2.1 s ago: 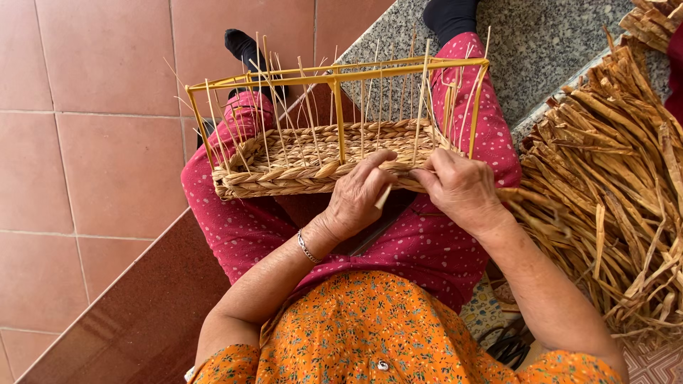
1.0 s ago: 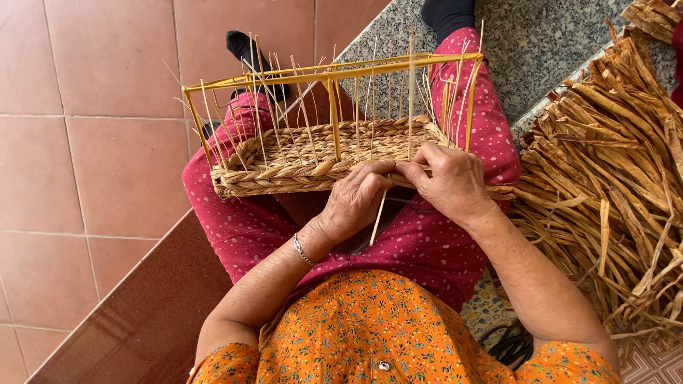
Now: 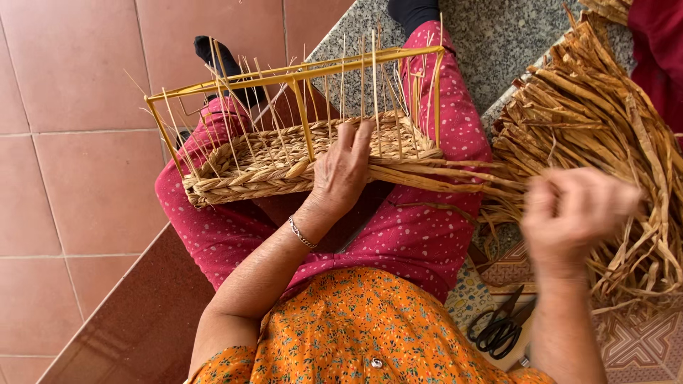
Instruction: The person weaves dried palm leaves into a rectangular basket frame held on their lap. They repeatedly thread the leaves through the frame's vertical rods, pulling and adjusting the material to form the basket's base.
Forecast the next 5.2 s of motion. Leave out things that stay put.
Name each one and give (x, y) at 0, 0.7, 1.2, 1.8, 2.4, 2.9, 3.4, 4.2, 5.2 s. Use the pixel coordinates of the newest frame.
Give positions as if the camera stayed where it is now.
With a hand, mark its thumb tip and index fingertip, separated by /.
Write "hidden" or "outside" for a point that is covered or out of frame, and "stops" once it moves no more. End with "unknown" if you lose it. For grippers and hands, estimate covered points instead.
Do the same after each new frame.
woven basket with yellow wire frame: (304, 137) (310, 139) (310, 139) (314, 138) (333, 125) (320, 134) stops
dried palm leaf strand: hidden hidden hidden hidden hidden hidden hidden (558, 175) (513, 182)
left hand: (353, 144)/(364, 124) (384, 190)/(393, 166) (388, 181)/(392, 164) (390, 151)/(373, 108) (410, 174)/(420, 147) (413, 163)/(416, 151) (408, 165)/(404, 160) (411, 158)/(410, 153) (400, 189)/(406, 179)
right hand: (537, 175)/(545, 182) (423, 170)/(426, 162) (408, 167)/(426, 157) (422, 190)/(439, 172) (449, 164)/(449, 159) (438, 160)/(436, 160) (423, 157)/(447, 161) (519, 159)/(523, 156) (429, 170)/(447, 166)

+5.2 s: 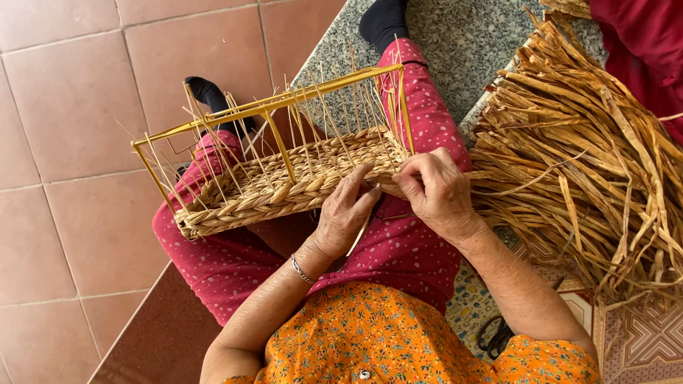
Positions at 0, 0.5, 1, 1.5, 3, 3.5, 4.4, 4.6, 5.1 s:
woven basket with yellow wire frame: (281, 160) (277, 162) (276, 161) (274, 159) (275, 159) (267, 160) (273, 172) (269, 170) (278, 177)
dried palm leaf strand: (470, 176) (462, 163) (433, 156) (470, 146) (467, 165) (455, 168) (422, 82) (424, 89) (311, 100)
left hand: (371, 200)/(374, 190) (369, 182)/(368, 179) (356, 157)/(364, 141) (379, 180)/(381, 168) (383, 149)/(374, 126) (376, 154)/(391, 135) (390, 154)/(376, 139) (388, 152)/(372, 134) (384, 145)/(369, 141)
right hand: (389, 178)/(406, 172) (374, 169)/(395, 167) (409, 194)/(420, 181) (412, 135)/(413, 130) (424, 158)/(435, 151) (445, 187)/(439, 167) (451, 69)/(453, 36) (395, 143)/(418, 135) (351, 109)/(352, 67)

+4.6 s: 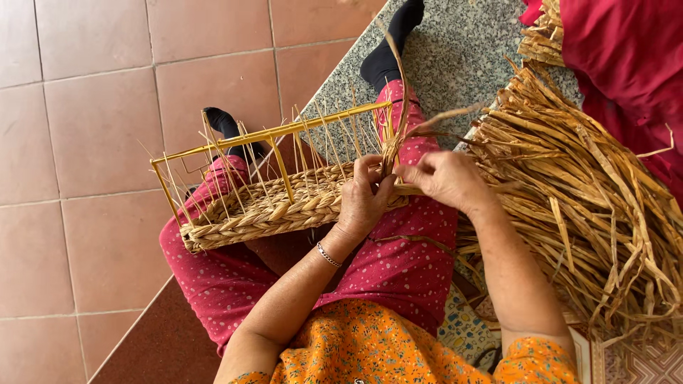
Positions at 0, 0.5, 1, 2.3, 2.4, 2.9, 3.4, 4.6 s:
woven basket with yellow wire frame: (281, 185) (286, 193) (332, 182) (328, 173) (318, 174) (278, 183) (281, 190) (297, 163)
dried palm leaf strand: (427, 123) (325, 125) (413, 116) (403, 87) (383, 132) (357, 124) (374, 131) (372, 216)
left hand: (391, 177)/(378, 159) (388, 170)/(374, 165) (428, 171)/(418, 174) (429, 177)/(430, 169) (428, 193)/(418, 169) (395, 180)/(394, 180) (405, 184)/(396, 186) (261, 202)/(254, 212)
right hand: (399, 168)/(419, 163) (362, 134)/(365, 98) (437, 153)/(427, 144) (431, 152)/(428, 138) (424, 147)/(419, 133) (404, 158)/(400, 157) (425, 182)/(415, 185) (453, 197)/(444, 187)

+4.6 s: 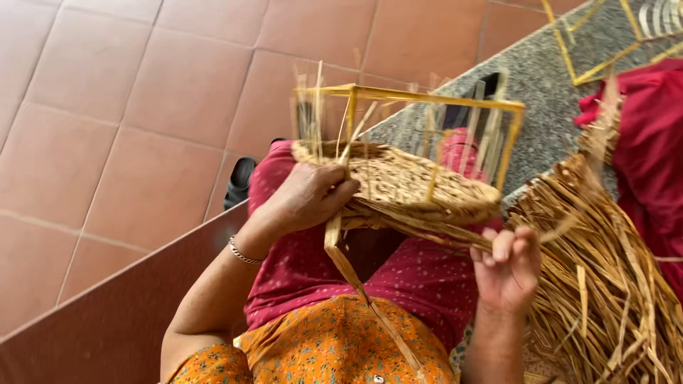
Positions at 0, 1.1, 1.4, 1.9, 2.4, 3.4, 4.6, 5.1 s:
woven basket with yellow wire frame: (400, 165) (389, 165) (387, 156) (384, 155) (379, 158) (388, 157) stops
dried palm leaf strand: (448, 235) (392, 227) (378, 196) (385, 210) (391, 223) hidden hidden hidden
left hand: (354, 184)/(339, 191) (329, 185)/(321, 193) (323, 179)/(324, 191) (335, 194)/(330, 164) (345, 202)/(336, 179) (344, 180)/(345, 148) (351, 204)/(347, 189) (356, 189)/(347, 187)
right hand: (521, 246)/(517, 235) (322, 230)/(321, 217) (347, 181)/(362, 190) (378, 192)/(383, 187) (373, 185)/(387, 186) (356, 226)/(385, 207) (369, 196)/(374, 182) (372, 212)/(382, 210)

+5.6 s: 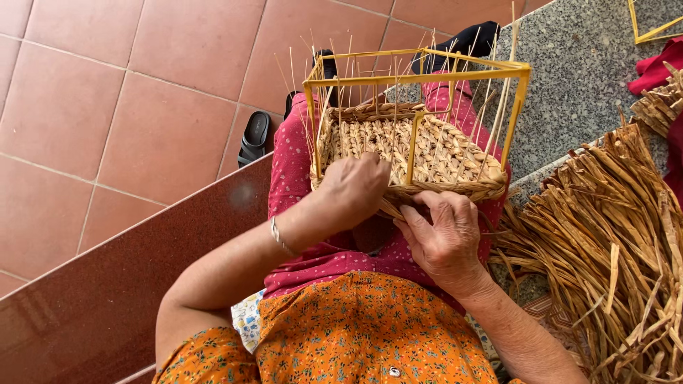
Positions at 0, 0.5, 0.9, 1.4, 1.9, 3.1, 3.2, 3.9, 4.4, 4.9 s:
woven basket with yellow wire frame: (411, 139) (412, 143) (410, 141) (412, 138) (418, 135) (420, 127) (408, 135) (399, 131) stops
dried palm leaf strand: hidden hidden hidden hidden hidden (632, 199) (592, 192) (489, 178) (481, 191) (440, 183)
left hand: (374, 176)/(368, 171) (381, 185)/(390, 178) (401, 209)/(383, 196) (388, 189)/(384, 180) (382, 179)/(383, 171) (378, 184)/(379, 174) (373, 185)/(373, 171) (369, 205)/(369, 198) (377, 164)/(385, 138) (398, 204)/(399, 180)
right hand: (400, 221)/(407, 206) (431, 201)/(439, 193) (423, 184)/(437, 182) (407, 189)/(429, 177) (429, 206)/(452, 217) (602, 165)/(605, 164) (564, 173)/(568, 173) (385, 182)/(403, 185) (396, 210)/(418, 190) (429, 197)/(430, 179)

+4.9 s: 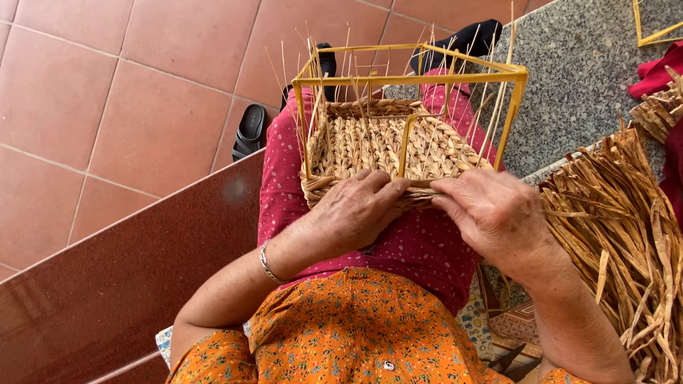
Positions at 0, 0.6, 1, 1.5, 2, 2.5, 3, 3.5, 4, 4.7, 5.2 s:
woven basket with yellow wire frame: (403, 137) (401, 142) (403, 134) (397, 134) (402, 137) (397, 145) (416, 144) (410, 142) (400, 142) (392, 140) (385, 141)
dried palm leaf strand: (443, 190) (447, 103) (400, 85) (366, 123) (370, 133) (441, 174) (488, 209) (494, 212) (472, 206) (438, 196) (448, 196)
dried palm leaf strand: hidden hidden hidden hidden hidden hidden hidden (602, 262) (556, 231) (522, 203) hidden
left hand: (399, 210)/(401, 185) (389, 171)/(383, 178) (394, 181)/(396, 167) (303, 161)/(308, 168) (302, 157)/(303, 171) (295, 163)/(298, 170) (397, 220)/(411, 208) (397, 226)/(421, 219) (383, 228)/(406, 207) (392, 206)/(404, 190) (385, 200)/(408, 153)
right hand: (431, 204)/(432, 186) (408, 164)/(401, 152) (417, 160)/(406, 141) (414, 162)/(411, 168) (454, 196)/(447, 218) (509, 205)/(488, 219) (574, 216)/(550, 216) (573, 228)/(580, 228) (558, 231)/(557, 231) (427, 207)/(449, 200) (465, 207)/(478, 193)

